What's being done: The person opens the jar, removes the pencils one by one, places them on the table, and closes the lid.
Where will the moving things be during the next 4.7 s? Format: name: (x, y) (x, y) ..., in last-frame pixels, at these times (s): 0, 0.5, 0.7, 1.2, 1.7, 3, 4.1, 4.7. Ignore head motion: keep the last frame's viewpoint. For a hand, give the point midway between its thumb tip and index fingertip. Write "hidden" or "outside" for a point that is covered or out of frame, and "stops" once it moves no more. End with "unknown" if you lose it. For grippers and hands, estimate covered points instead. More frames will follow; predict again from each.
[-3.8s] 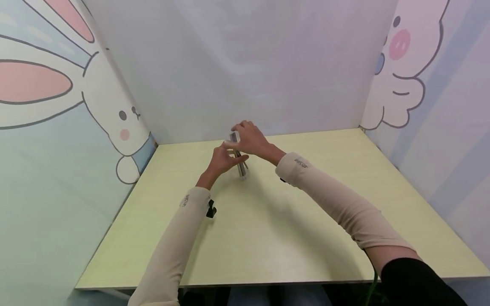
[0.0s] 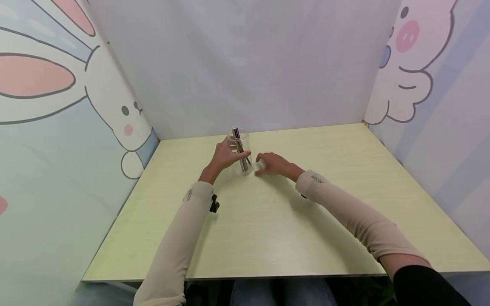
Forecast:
black pencil: hidden hidden hidden hidden hidden (242, 148) (239, 139) (241, 123)
right hand: (256, 169) (258, 160) (259, 149) (247, 136) (238, 144) (233, 135) (232, 115) (234, 94)

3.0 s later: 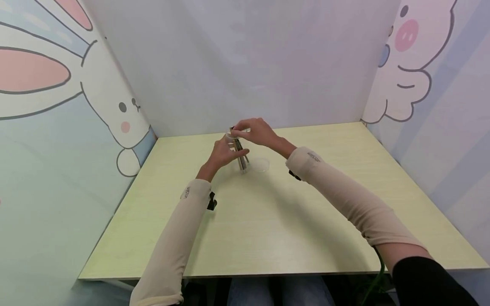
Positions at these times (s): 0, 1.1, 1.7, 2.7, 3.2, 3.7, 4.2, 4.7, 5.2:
black pencil: (240, 146) (237, 136) (240, 121) (262, 115) (273, 143) (273, 157) (273, 166) (273, 172) (274, 174)
right hand: (232, 133) (231, 113) (233, 91) (257, 82) (268, 116) (269, 132) (269, 144) (269, 151) (269, 153)

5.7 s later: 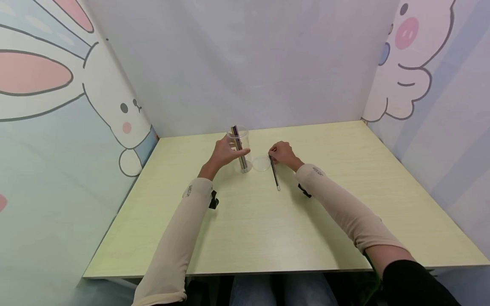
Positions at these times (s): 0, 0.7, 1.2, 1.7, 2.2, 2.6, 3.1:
right hand: (270, 153) (267, 138) (258, 127) (245, 121) (234, 126) stops

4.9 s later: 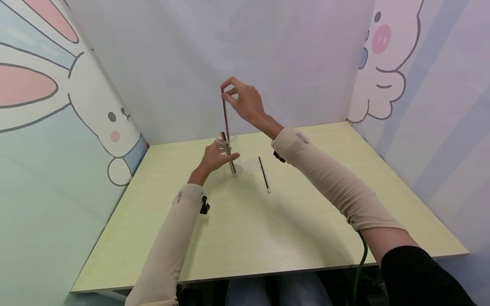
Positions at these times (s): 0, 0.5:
red pencil: (226, 115) (228, 102)
right hand: (220, 89) (224, 70)

